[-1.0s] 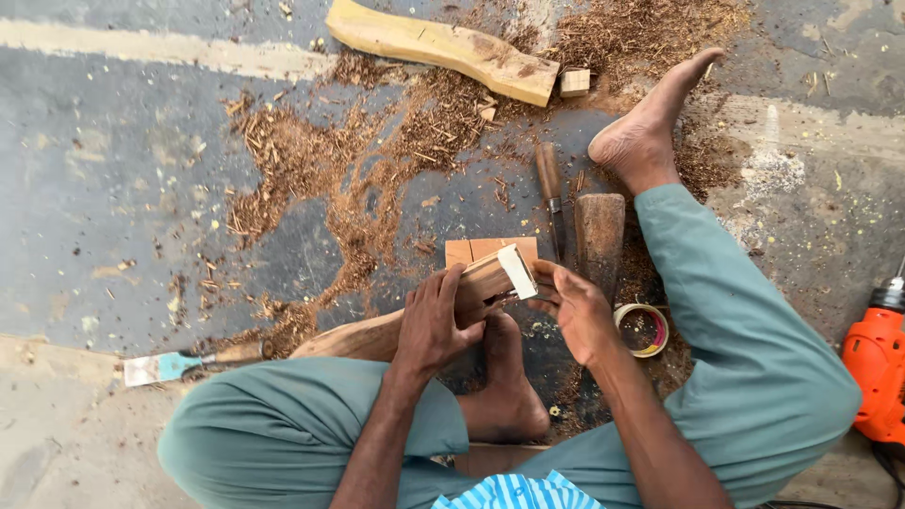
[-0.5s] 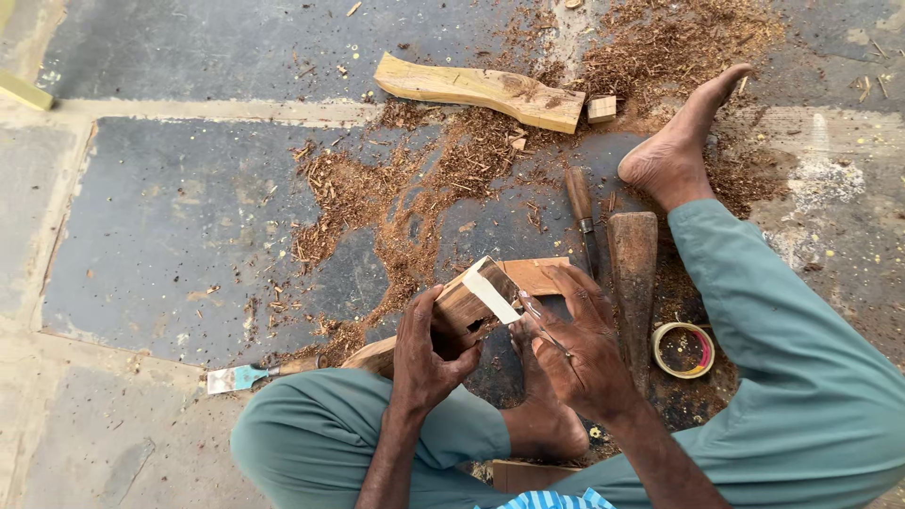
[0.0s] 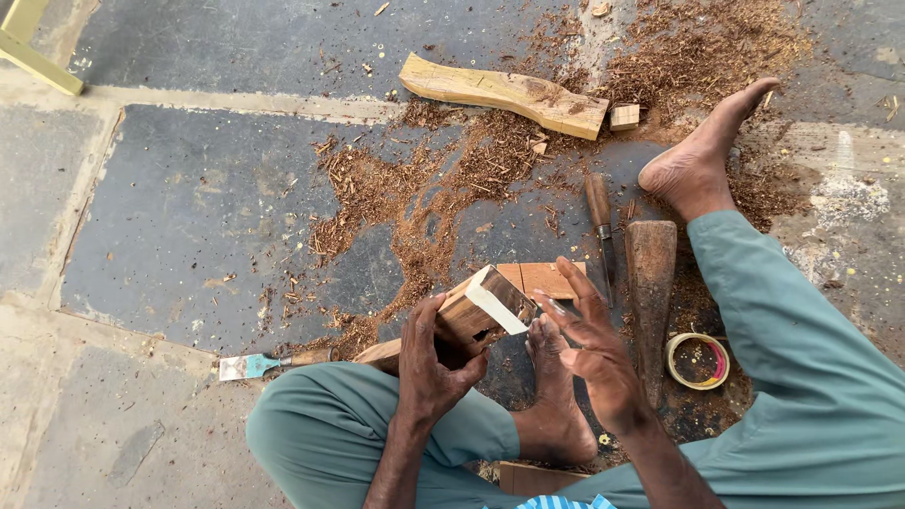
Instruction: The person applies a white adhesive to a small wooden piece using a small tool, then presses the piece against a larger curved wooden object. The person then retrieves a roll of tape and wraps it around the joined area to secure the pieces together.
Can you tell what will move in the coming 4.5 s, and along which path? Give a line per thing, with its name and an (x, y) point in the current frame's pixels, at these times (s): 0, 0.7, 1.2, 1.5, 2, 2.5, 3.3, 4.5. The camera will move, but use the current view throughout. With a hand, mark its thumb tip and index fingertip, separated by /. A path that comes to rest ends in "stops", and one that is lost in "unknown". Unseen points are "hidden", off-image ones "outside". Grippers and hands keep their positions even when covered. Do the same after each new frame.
curved dark wooden piece with taped end: (450, 325) (400, 313) (411, 327) (386, 312) (341, 285) (358, 278) (423, 314) (429, 290)
left hand: (483, 358)/(441, 297) (427, 343)/(364, 295) (486, 345)/(426, 308) (567, 402)/(540, 346) (380, 285)/(340, 244) (400, 311)/(346, 242) (439, 355)/(411, 272) (442, 332)/(422, 251)
right hand: (568, 358)/(540, 303) (644, 295)/(629, 267) outside outside (686, 228)/(737, 194) (615, 96)/(666, 67) (628, 97)/(671, 71) (634, 94)/(666, 74)

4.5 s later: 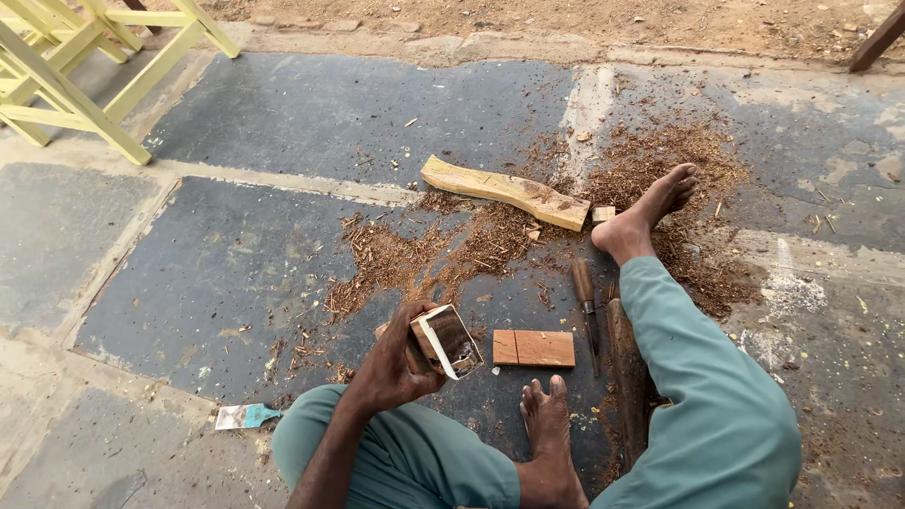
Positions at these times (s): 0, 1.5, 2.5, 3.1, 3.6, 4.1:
curved dark wooden piece with taped end: (436, 342) hidden hidden hidden hidden (387, 339)
left hand: (444, 381)/(432, 308) (615, 462)/(589, 425) (604, 455)/(540, 404) (630, 488)/(583, 414) (638, 462)/(580, 407) (390, 352)/(362, 300)
right hand: (608, 199)/(632, 186) outside outside outside outside outside

